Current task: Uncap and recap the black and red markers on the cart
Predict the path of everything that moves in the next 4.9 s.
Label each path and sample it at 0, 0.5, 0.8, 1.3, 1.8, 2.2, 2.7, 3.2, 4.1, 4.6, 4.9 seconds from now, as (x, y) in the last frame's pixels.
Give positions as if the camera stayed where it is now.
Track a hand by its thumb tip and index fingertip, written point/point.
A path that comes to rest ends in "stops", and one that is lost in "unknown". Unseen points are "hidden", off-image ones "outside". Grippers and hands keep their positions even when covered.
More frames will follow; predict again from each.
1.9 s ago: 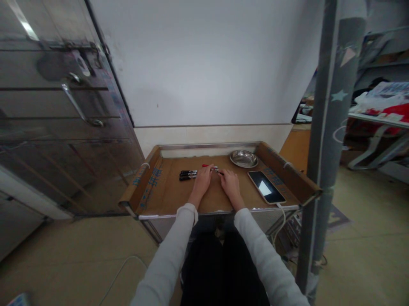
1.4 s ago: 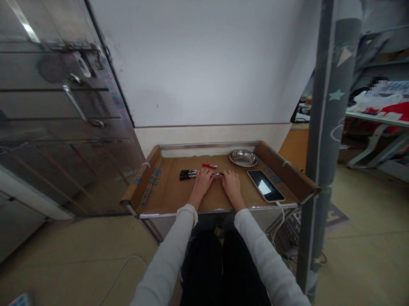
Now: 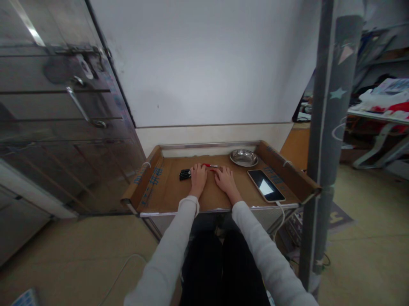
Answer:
red marker: (210, 166) (210, 166) (210, 166) (210, 166) (212, 174) (212, 172) (188, 180) (185, 180) (208, 170) stops
left hand: (206, 170)/(206, 168) (209, 172)/(209, 171) (210, 172)/(212, 171) (212, 171)/(214, 168) (214, 175)/(213, 173) (212, 175)/(213, 173) (192, 180)/(193, 176) (198, 183)/(199, 181) (210, 167)/(210, 164) (202, 166)/(203, 165) (205, 171)/(209, 170)
right hand: (216, 175)/(214, 170) (217, 174)/(217, 173) (220, 173)/(218, 172) (216, 174)/(215, 173) (224, 175)/(223, 174) (219, 176)/(217, 172) (217, 179)/(215, 168) (218, 183)/(214, 179) (212, 172)/(209, 173) (219, 171)/(217, 168) (211, 179)/(208, 176)

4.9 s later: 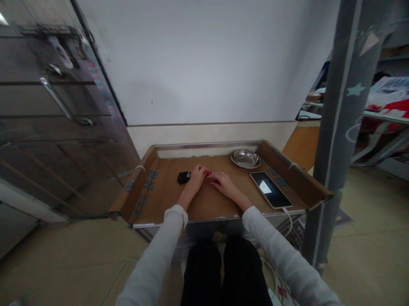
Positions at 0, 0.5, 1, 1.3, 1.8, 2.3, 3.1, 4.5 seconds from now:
black marker: (186, 181) (186, 181) (194, 183) (199, 184) (208, 175) (203, 171) (210, 176) (212, 174)
black marker: (186, 178) (186, 178) (186, 178) (186, 178) (186, 178) (186, 178) (186, 178) (194, 185)
left hand: (205, 174)/(209, 173) (209, 176)/(210, 177) (191, 180)/(190, 176) (198, 187)/(198, 184) (210, 175)/(209, 166) (199, 170)/(198, 165) (205, 179)/(206, 175) (194, 188)/(195, 185)
right hand: (212, 182)/(208, 179) (217, 177)/(215, 177) (223, 176)/(221, 176) (208, 179)/(206, 179) (212, 176)/(210, 175) (219, 178)/(217, 174) (212, 179)/(211, 177) (205, 178)/(203, 179)

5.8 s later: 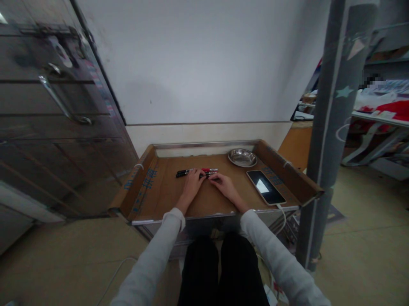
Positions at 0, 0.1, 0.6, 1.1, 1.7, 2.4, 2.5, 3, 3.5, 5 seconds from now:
black marker: (185, 174) (185, 174) (185, 174) (185, 174) (184, 180) (202, 174) (199, 174) (207, 182) (209, 179) hidden
black marker: (185, 172) (185, 172) (185, 172) (185, 172) (185, 172) (185, 172) (185, 172) (185, 172) (185, 172) (201, 176)
left hand: (204, 178)/(205, 177) (203, 177)/(205, 175) (209, 183)/(210, 182) (195, 174)/(195, 171) (181, 182)/(182, 181) (199, 171)/(199, 167) (195, 170)/(195, 166) (204, 185)/(205, 184) (207, 182)/(208, 180) (198, 176)/(196, 170)
right hand: (211, 181)/(209, 179) (209, 183)/(206, 181) (213, 182)/(212, 182) (215, 177)/(214, 177) (203, 176)/(201, 176) (206, 175)/(203, 175) (207, 175)/(204, 173) (215, 178)/(214, 175) (213, 183)/(212, 180) (209, 175)/(209, 176)

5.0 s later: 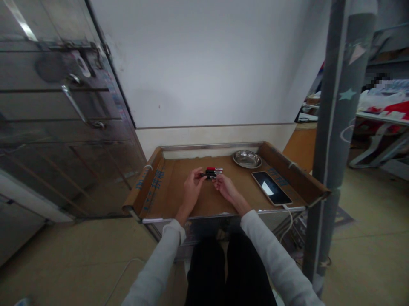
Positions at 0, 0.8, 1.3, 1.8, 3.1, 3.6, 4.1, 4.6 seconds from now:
black marker: (208, 176) (213, 184) (213, 180) stops
left hand: (205, 176)/(203, 170) (206, 183)/(206, 182) (208, 183)/(211, 181) (207, 181)/(210, 180) (212, 185)/(211, 185) (211, 177)/(211, 176) (215, 181)/(216, 180) (217, 182)/(217, 178)
right hand: (215, 175)/(215, 177) (225, 178)/(225, 175) (215, 186)/(213, 181) (224, 181)/(222, 181) (222, 183)/(221, 182) (223, 180)/(223, 180) (222, 179)/(220, 179) (225, 178)/(223, 177)

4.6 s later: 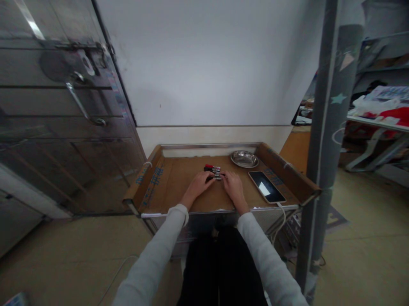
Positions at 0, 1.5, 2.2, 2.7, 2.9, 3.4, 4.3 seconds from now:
black marker: (213, 178) (190, 170) stops
left hand: (215, 180)/(215, 177) (207, 179)/(207, 177) stops
right hand: (222, 176)/(220, 175) (217, 179)/(218, 179) (218, 177)/(219, 177) (217, 177)/(216, 178) (217, 177)/(215, 177) (213, 179)/(211, 177) (214, 180)/(211, 168)

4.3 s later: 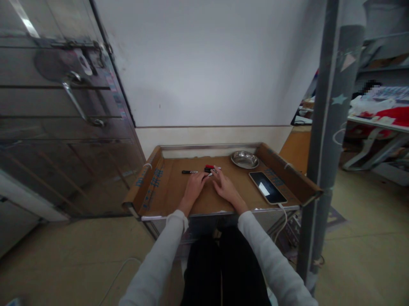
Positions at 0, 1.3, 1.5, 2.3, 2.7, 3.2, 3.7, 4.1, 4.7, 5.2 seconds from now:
black marker: hidden (213, 173) (212, 173) (213, 176) (214, 175) (201, 172) (190, 175) stops
black marker: (206, 176) (189, 174) stops
left hand: (207, 178)/(208, 176) (208, 176)/(211, 176) (210, 177)/(213, 175) (214, 179)/(214, 175) (214, 177)/(215, 175) (202, 177)/(203, 174) (192, 176)/(195, 173) (210, 173)/(212, 172) (214, 172)/(217, 172) (215, 176)/(214, 175)
right hand: (215, 181)/(212, 169) (217, 177)/(218, 176) (216, 177)/(215, 177) (225, 175)/(223, 173) (225, 175)/(223, 174) (219, 177)/(215, 166) (221, 176)/(219, 172) (222, 175)/(221, 174) (218, 174)/(215, 173) (228, 175)/(226, 174)

